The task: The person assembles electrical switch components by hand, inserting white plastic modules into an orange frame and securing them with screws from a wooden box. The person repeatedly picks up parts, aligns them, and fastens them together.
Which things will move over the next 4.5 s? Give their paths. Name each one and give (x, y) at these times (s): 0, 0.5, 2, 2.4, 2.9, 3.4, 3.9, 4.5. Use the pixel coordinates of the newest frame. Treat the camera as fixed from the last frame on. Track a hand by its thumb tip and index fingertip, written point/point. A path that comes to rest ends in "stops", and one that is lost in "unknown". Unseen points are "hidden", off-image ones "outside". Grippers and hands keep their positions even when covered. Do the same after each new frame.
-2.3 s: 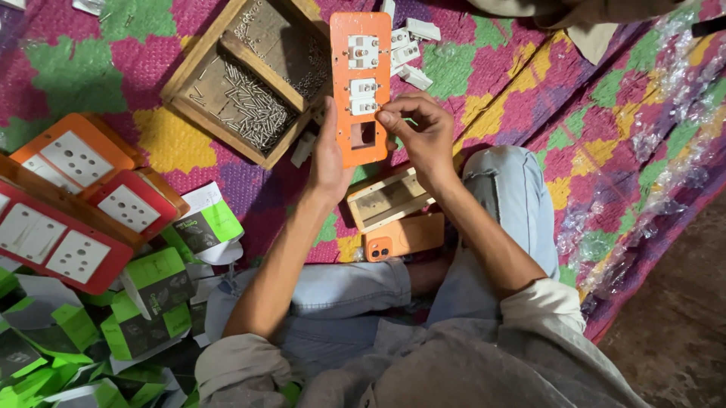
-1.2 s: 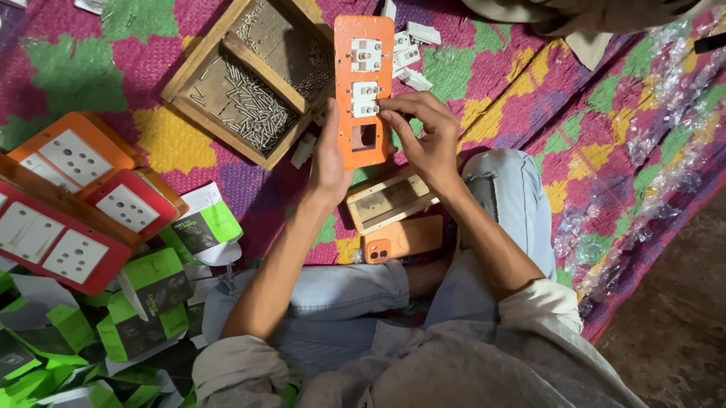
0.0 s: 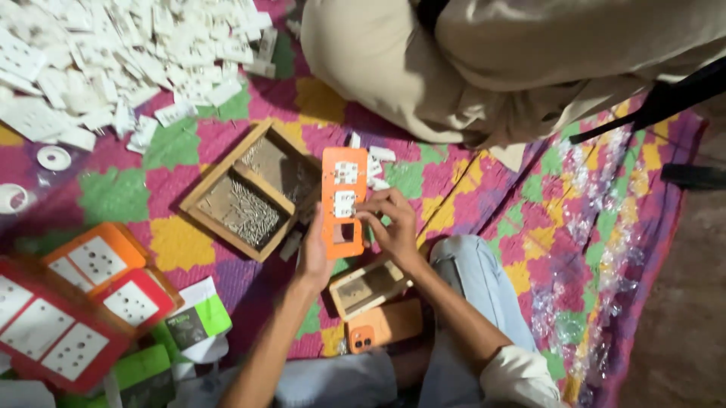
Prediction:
orange switchboard faceplate: (344, 202) (334, 189) (335, 187) (334, 188) (334, 186) (342, 178) (335, 207) (310, 203)
left hand: (316, 204)/(355, 200) (306, 194)/(335, 182) (302, 189)/(341, 182) (301, 190)/(340, 182) (302, 190)/(342, 182) (350, 218)/(330, 192) (351, 222)/(346, 209) (318, 208)/(315, 200)
right hand: (357, 216)/(359, 206) (350, 218)/(347, 195) (347, 215)/(347, 192) (346, 216)/(346, 194) (346, 215)/(347, 195) (351, 236)/(355, 199) (362, 226)/(358, 196) (390, 190)/(385, 182)

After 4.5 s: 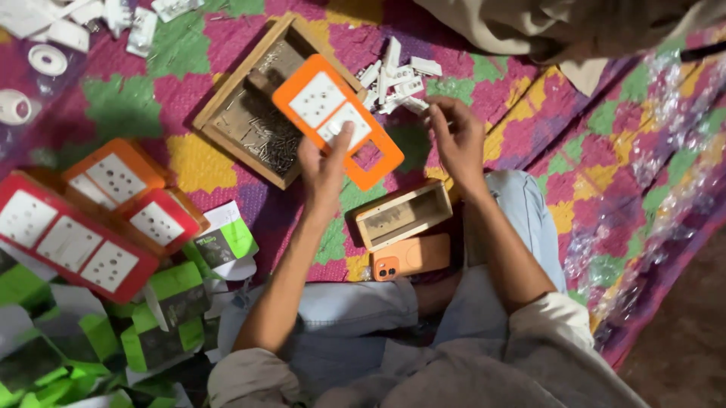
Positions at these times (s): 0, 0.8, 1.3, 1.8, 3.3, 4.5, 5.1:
orange switchboard faceplate: (338, 121) (367, 130) (370, 115) (349, 117) (356, 129) (410, 136) (400, 164)
white five-pin socket module: hidden hidden outside (398, 129) (389, 159) (448, 145) (435, 157)
left hand: (347, 127)/(343, 117) (378, 137)/(368, 127) (374, 122)/(371, 109) (343, 127)/(341, 107) (327, 136)/(337, 120) (412, 187)/(393, 159) (430, 193)/(434, 151)
right hand: (432, 108)/(426, 99) (172, 1)/outside outside (408, 152)/(417, 103) (401, 151)/(408, 145) (478, 113)/(462, 120) (451, 115)/(447, 117)

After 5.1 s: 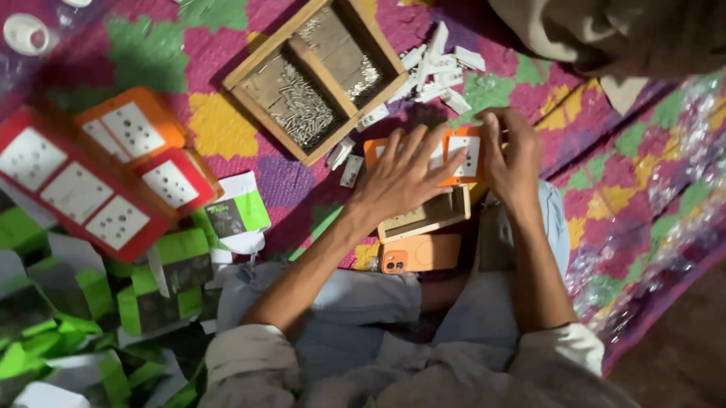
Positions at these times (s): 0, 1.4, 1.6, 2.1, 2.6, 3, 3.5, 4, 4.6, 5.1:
orange switchboard faceplate: (425, 158) (420, 158) (420, 158) (409, 158) (405, 159) (406, 155) (406, 155) (408, 154) (412, 157) (432, 157)
white five-pin socket module: (463, 156) (451, 152) (457, 147) (442, 155) (440, 158) (441, 154) (441, 154) (441, 153) (446, 157) (459, 146)
small metal screw: hidden hidden (356, 95) (478, 135) (456, 143) (451, 143) hidden hidden hidden hidden
left hand: (450, 192)/(464, 150) (444, 157)/(432, 132) (425, 161)/(427, 147) (431, 184)/(431, 135) (418, 183)/(425, 139) (420, 178)/(428, 136) (419, 178)/(426, 134) (415, 164)/(430, 137) (422, 170)/(439, 140) (451, 183)/(445, 131)
right hand: (489, 115)/(483, 117) (329, 114)/(330, 112) (376, 88)/(384, 93) (478, 132)/(483, 129) (463, 139)/(467, 139) (457, 145)/(453, 135) (451, 147)/(454, 134) (447, 147)/(451, 135) (459, 134)/(473, 124) (489, 103)/(486, 99)

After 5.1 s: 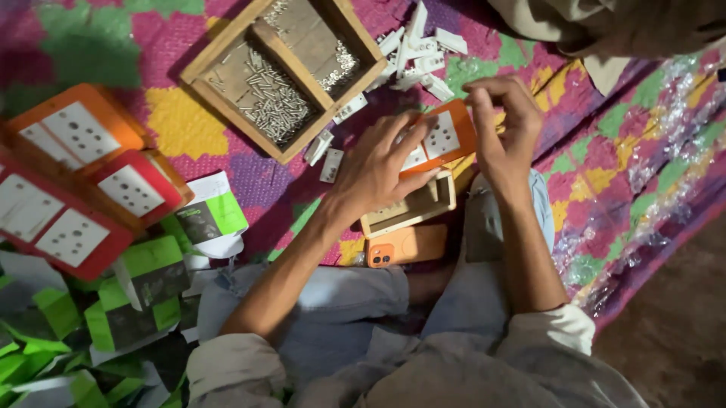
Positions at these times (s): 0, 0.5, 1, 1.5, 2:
orange switchboard faceplate: (413, 147) (396, 165) (398, 141) (397, 136) (394, 136)
left hand: (433, 173)/(426, 119) (409, 186)/(405, 165) (397, 167)/(390, 152) (397, 159)/(419, 108) (394, 164)/(412, 126)
right hand: (470, 90)/(466, 86) (349, 68)/(344, 68) (348, 48)/(342, 46) (343, 36)/(348, 37) (360, 33)/(357, 37)

